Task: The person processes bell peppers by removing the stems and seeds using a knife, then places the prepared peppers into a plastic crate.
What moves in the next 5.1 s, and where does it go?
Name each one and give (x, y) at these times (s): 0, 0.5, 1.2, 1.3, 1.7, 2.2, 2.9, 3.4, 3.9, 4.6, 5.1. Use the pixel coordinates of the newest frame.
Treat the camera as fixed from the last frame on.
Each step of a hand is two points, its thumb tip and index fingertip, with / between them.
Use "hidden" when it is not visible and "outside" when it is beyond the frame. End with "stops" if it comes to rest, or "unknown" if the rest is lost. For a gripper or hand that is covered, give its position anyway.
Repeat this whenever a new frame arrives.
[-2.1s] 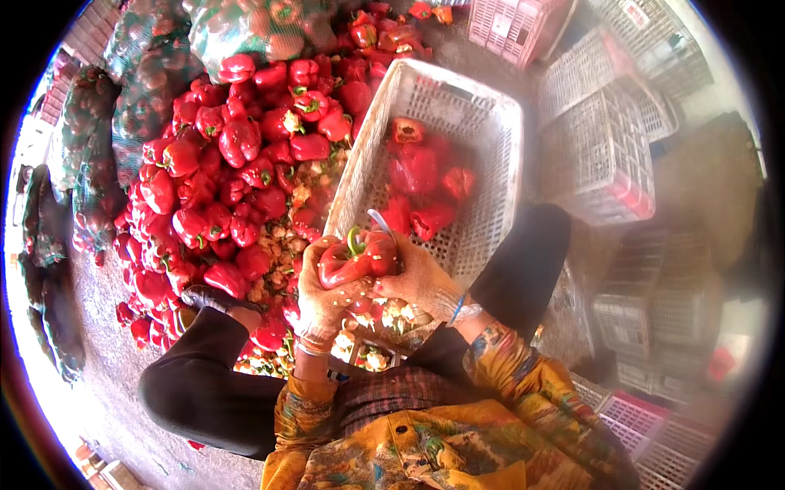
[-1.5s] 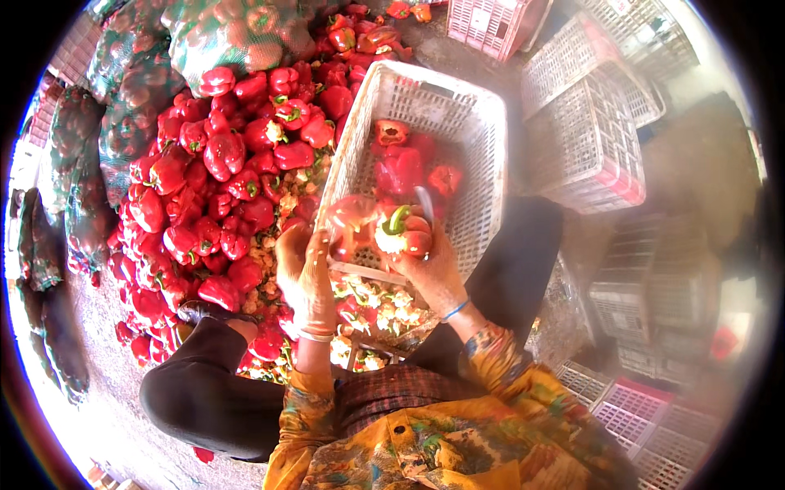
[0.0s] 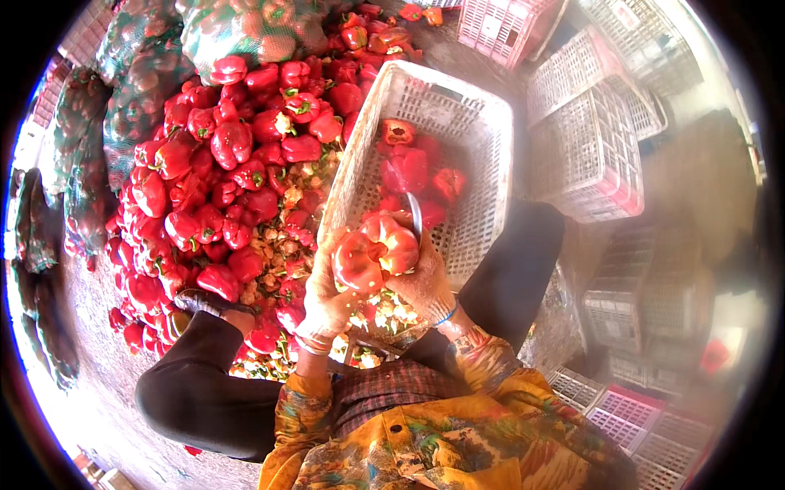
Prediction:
curved knife: (416, 218) (448, 210) (408, 225) (405, 222) (338, 204) (341, 218) (389, 233) (445, 187) (407, 194) (328, 229) (335, 218)
red bell pepper: (374, 252) (381, 222) stops
red bell pepper: (245, 263) (245, 263) (247, 259) (248, 258) (281, 242) (307, 254) (332, 225) (324, 216) (395, 140) hidden hidden
left hand: (370, 285)/(342, 231) (305, 213)/(299, 205) (247, 237)/(224, 228) (246, 239)/(227, 234) (251, 259)/(266, 234) (289, 244)/(281, 231) (308, 186)/(303, 204) (337, 225)/(310, 203) (272, 158)/(278, 149) (247, 128)/(223, 145) (247, 157)/(215, 151)
right hand: (375, 265)/(398, 215) (428, 229)/(428, 211) (398, 245)/(402, 230) (396, 242)/(398, 229) (328, 227)/(323, 223) (330, 240)/(328, 249) (365, 247)/(357, 248) (427, 185)/(415, 192) (424, 200)/(401, 198) (312, 244)/(311, 227) (320, 236)/(320, 224)

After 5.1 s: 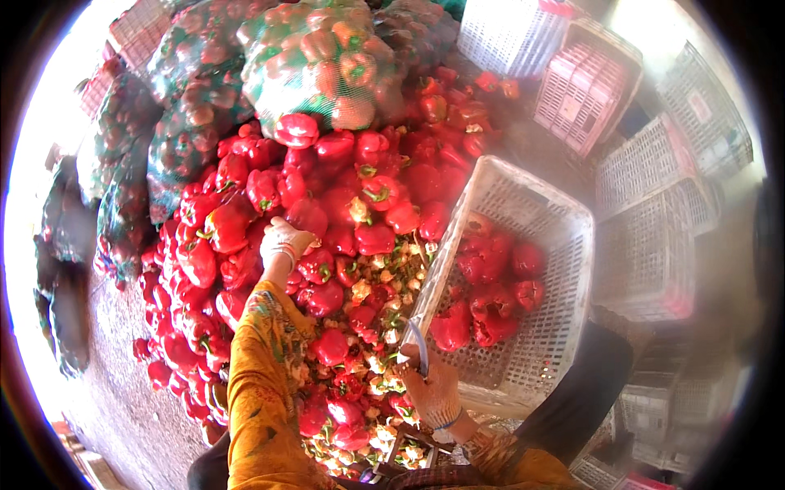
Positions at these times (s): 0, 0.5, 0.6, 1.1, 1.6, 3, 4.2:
curved knife: (421, 349) (415, 348) (421, 337) (444, 352) (421, 376) (481, 324) (426, 374)
large red bell pepper: (305, 218) (312, 262) (329, 296) (415, 395) (415, 397) (420, 362) hidden
left hand: (314, 242)/(277, 225) (323, 282)/(290, 246) (343, 323)/(303, 273) (426, 418)/(410, 367) (396, 383)/(392, 370) (400, 344)/(389, 331) (261, 321)/(238, 325)
right hand: (404, 368)/(403, 352) (402, 368)/(402, 353) (407, 357)/(403, 348) (432, 376)/(431, 364) (421, 391)/(417, 379) (466, 326)/(456, 338) (410, 385)/(405, 387)

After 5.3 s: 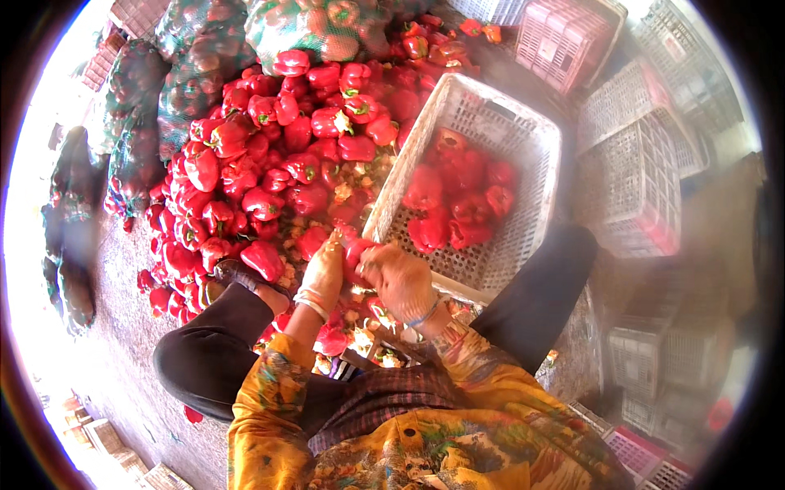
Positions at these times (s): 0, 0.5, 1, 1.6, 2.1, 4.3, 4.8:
curved knife: hidden (395, 228) (431, 188) (445, 217) (466, 202) (400, 254) (375, 221)
red bell pepper: (355, 257) (370, 248) (404, 210) (428, 232) (449, 241) hidden hidden
red bell pepper: (313, 241) (313, 241) (313, 241) (313, 241) (313, 241) (318, 238) (351, 251)
left hand: (335, 234)/(348, 242) (346, 219)/(356, 234) (352, 221)/(368, 235) (421, 219)/(420, 215) (430, 208)/(441, 211) (331, 244)/(301, 239) (363, 258)/(339, 230)
right hand: (363, 271)/(366, 259) (382, 241)/(382, 240) (424, 198)/(411, 214) (435, 229)/(441, 229) (462, 214)/(445, 226) (389, 260)/(387, 256) (360, 235)/(365, 243)

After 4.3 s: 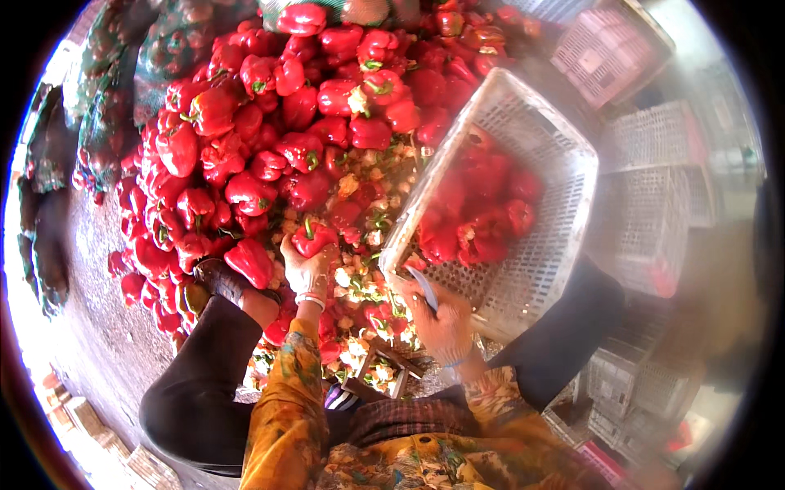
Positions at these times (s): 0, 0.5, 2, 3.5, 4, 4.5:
curved knife: (424, 288) (400, 248) (469, 223) (405, 304) (419, 294) (427, 250)
red bell pepper: (314, 239) (370, 290) (404, 247) hidden hidden hidden
long red bell pepper: (250, 262) (250, 262) (250, 262) (242, 262) (272, 239) (406, 298)
left hand: (328, 244)/(292, 234) (382, 294)/(363, 270) (362, 197)/(369, 220) (258, 243)/(244, 251) (288, 247)/(269, 241) (400, 307)/(372, 271)
right hand: (410, 295)/(408, 288) (382, 268)/(383, 271) (449, 232)/(439, 237) (400, 321)/(405, 298) (410, 305)/(413, 290) (415, 271)/(413, 260)

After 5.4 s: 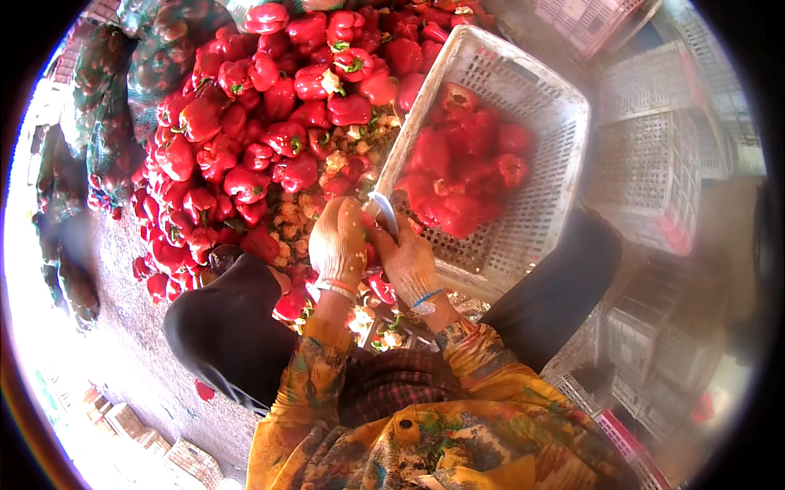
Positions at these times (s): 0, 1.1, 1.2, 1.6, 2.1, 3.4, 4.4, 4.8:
curved knife: (388, 216) (373, 240) (371, 255) (448, 267) (449, 237) (452, 221) (388, 278) (448, 249)
long red bell pepper: (368, 239) (335, 230) (344, 230) (348, 220) (413, 237) (414, 234) (495, 217) (495, 217)
red bell pepper: hidden hidden hidden hidden hidden hidden (333, 194) (347, 179)
left hand: (349, 200)/(353, 203) (329, 278)/(308, 216) (337, 284)/(314, 216) (297, 245)/(327, 210) (431, 295)/(407, 226) (437, 256)/(438, 225) (292, 207)/(292, 202) (353, 214)/(328, 185)
right hand: (375, 228)/(380, 221) (372, 267)/(385, 263) (367, 281)/(384, 281) (416, 296)/(425, 261) (416, 296)/(456, 219) (437, 253)/(439, 237) (378, 289)/(378, 266) (421, 256)/(416, 246)

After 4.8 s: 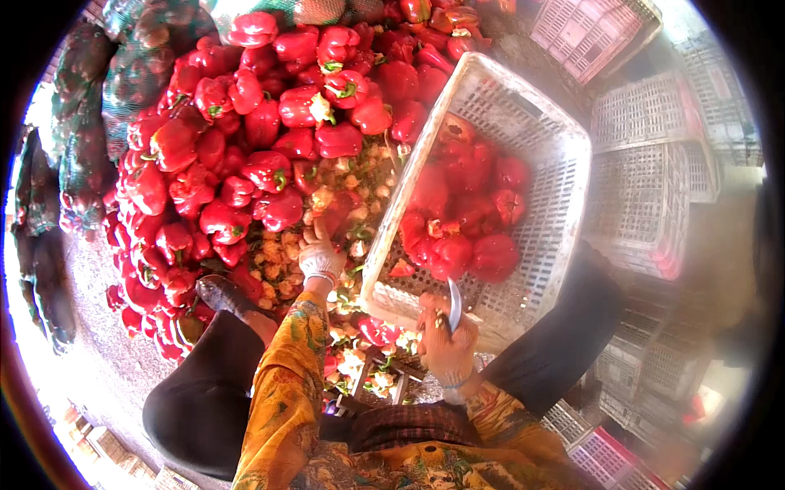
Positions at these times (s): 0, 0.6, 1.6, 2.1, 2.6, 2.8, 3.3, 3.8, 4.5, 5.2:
curved knife: (455, 304) (423, 285) (366, 357) (408, 301) (397, 311) (422, 289) (429, 309) (483, 290) (454, 299) (435, 297)
red bell pepper: (336, 214) (324, 240) (294, 312) (310, 318) (367, 329) (389, 331) (403, 279) (446, 270) hidden hidden
red bell pepper: (379, 332) (379, 332) (379, 332) (379, 332) (379, 332) (379, 332) hidden hidden (366, 315) (325, 312)
left hand: (341, 252)/(316, 220) (346, 258)/(307, 233) (318, 317)/(267, 294) (256, 320)/(325, 295) (347, 320)/(349, 303) (354, 317)/(387, 307) (372, 281)/(388, 266) (433, 260)/(429, 250) (374, 340)/(373, 332) (339, 315)/(314, 309)
right hand: (427, 312)/(421, 301) (403, 305)/(402, 285) (357, 385)/(353, 375) (373, 343)/(371, 306) (371, 330)/(375, 307) (388, 320)/(385, 311) (411, 328)/(433, 300) (471, 310)/(444, 310) (425, 304)/(420, 293) (412, 307)/(412, 297)

